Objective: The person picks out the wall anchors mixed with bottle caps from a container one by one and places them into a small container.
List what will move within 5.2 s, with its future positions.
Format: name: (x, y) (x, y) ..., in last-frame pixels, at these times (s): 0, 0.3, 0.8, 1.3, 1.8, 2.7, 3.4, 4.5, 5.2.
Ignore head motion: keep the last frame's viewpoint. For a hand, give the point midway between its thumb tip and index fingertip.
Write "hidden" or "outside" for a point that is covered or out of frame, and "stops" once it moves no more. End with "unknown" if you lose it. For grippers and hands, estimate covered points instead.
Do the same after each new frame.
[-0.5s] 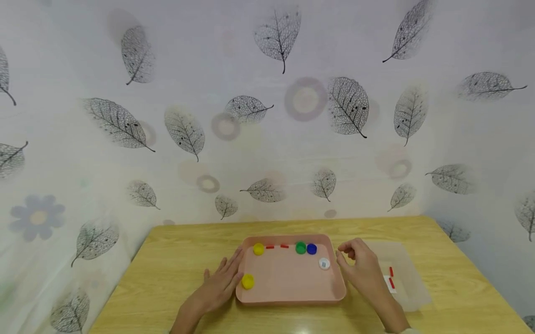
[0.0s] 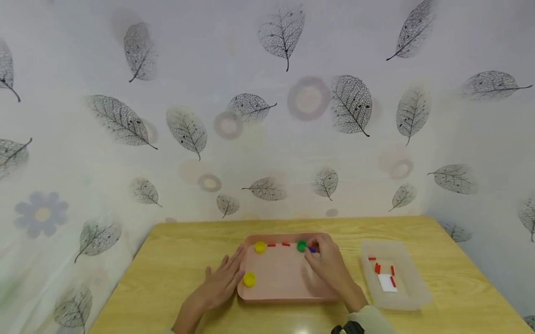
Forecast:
red wall anchor: (286, 244) (286, 244) (286, 244) (283, 245) (282, 250) (287, 252) (304, 254) (343, 251) (367, 246)
right hand: (307, 250) (296, 247) (288, 250) (285, 248) (285, 248) (289, 253) (306, 259) (345, 257) (369, 251)

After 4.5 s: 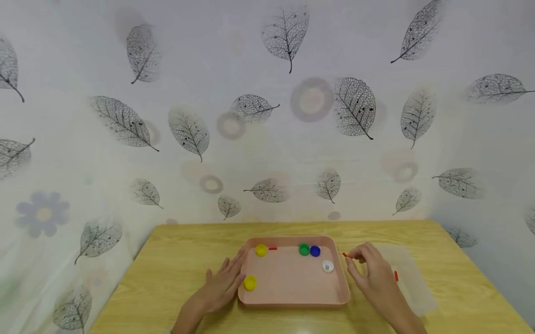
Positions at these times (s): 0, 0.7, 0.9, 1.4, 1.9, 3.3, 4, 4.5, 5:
red wall anchor: (346, 255) (370, 250) (376, 250) (381, 253) (380, 254) hidden (386, 276) stops
right hand: (348, 261) (372, 255) (378, 256) (384, 257) (383, 259) (369, 257) (333, 255) (305, 257) (283, 255)

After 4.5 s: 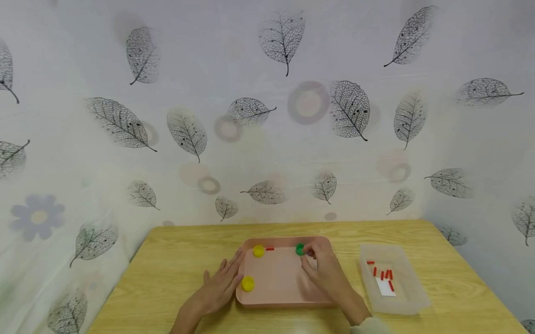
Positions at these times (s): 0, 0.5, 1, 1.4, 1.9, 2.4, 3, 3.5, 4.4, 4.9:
red wall anchor: (270, 249) (270, 249) (270, 249) (270, 249) (268, 252) (270, 255) (278, 256) (291, 261) (329, 259) (352, 255)
right hand: (302, 257) (280, 255) (274, 253) (270, 252) (270, 254) (273, 258) (282, 259) (295, 266) (332, 267) (357, 262)

